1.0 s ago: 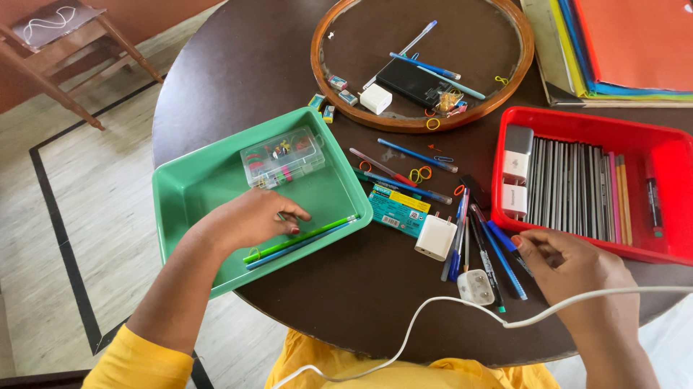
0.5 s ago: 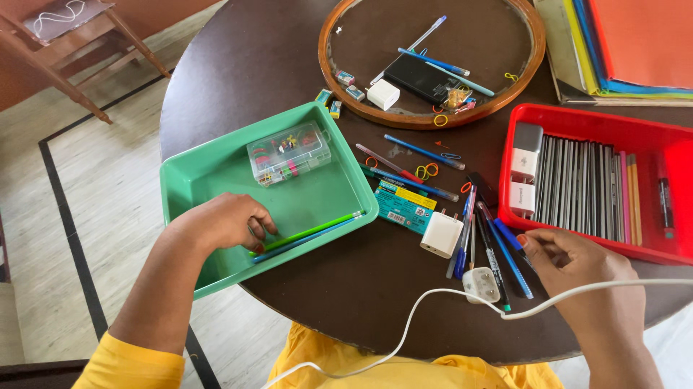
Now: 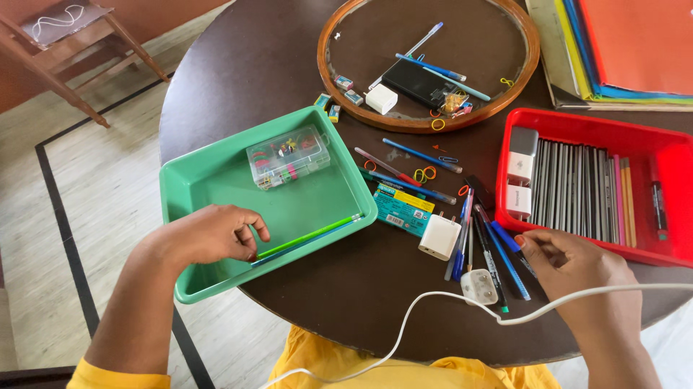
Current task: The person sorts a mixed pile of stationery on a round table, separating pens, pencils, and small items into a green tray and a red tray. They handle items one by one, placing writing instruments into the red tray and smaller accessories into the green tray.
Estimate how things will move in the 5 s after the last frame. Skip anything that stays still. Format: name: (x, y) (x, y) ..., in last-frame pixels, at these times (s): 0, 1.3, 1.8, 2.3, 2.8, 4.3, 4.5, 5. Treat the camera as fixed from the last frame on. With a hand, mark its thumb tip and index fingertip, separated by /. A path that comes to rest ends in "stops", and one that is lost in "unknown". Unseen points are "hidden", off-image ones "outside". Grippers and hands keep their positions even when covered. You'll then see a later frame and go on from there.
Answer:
green pencil: (307, 236) (333, 202) (395, 229) (572, 179) (575, 187) (300, 239) stops
left hand: (256, 259)/(263, 242) (332, 186)/(341, 176) (375, 223)/(372, 218) (426, 168)/(425, 153) (427, 156)/(438, 146) (313, 215)/(328, 196) (300, 201)/(308, 179) (261, 185)/(261, 135)
right hand: (524, 243)/(534, 235) (460, 247)/(462, 228) (404, 230)/(400, 205) (564, 190)/(582, 190) (567, 204)/(581, 202) (425, 181)/(406, 171) (423, 182)/(418, 180) (426, 164)/(421, 163)

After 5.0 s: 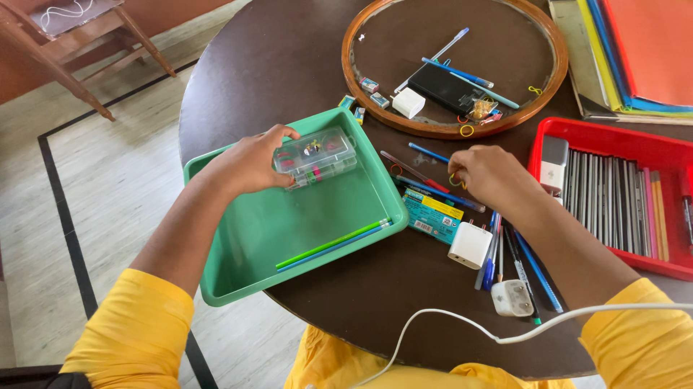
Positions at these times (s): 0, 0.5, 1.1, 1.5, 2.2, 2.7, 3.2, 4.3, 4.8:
bunch of yellow and orange rubber bands: (456, 179) (348, 142) (333, 146) hidden hidden hidden hidden hidden hidden
black marker with blue cap: (602, 278) (602, 278) (602, 278) (602, 278) (602, 278) (612, 278) (567, 241) (476, 272) (464, 277)
bunch of red, blue and green pens: (427, 185) (427, 185) (427, 185) (427, 185) (427, 185) (427, 185) (427, 185) (427, 185) (407, 172)
left hand: (293, 186)/(294, 135) (277, 130)/(275, 125) (281, 141)/(281, 130) (296, 198)/(294, 171) (397, 187)/(389, 156) (522, 273)/(520, 242) (523, 255)/(510, 233) (430, 271)/(454, 258) (424, 285)/(448, 271)
right hand: (460, 171)/(454, 169) (350, 137)/(342, 134) (365, 138)/(342, 134) (458, 166)/(446, 152) (575, 275)/(576, 263) (572, 299)/(580, 279) (509, 271)/(513, 254) (500, 233)/(509, 224) (416, 188)/(413, 164)

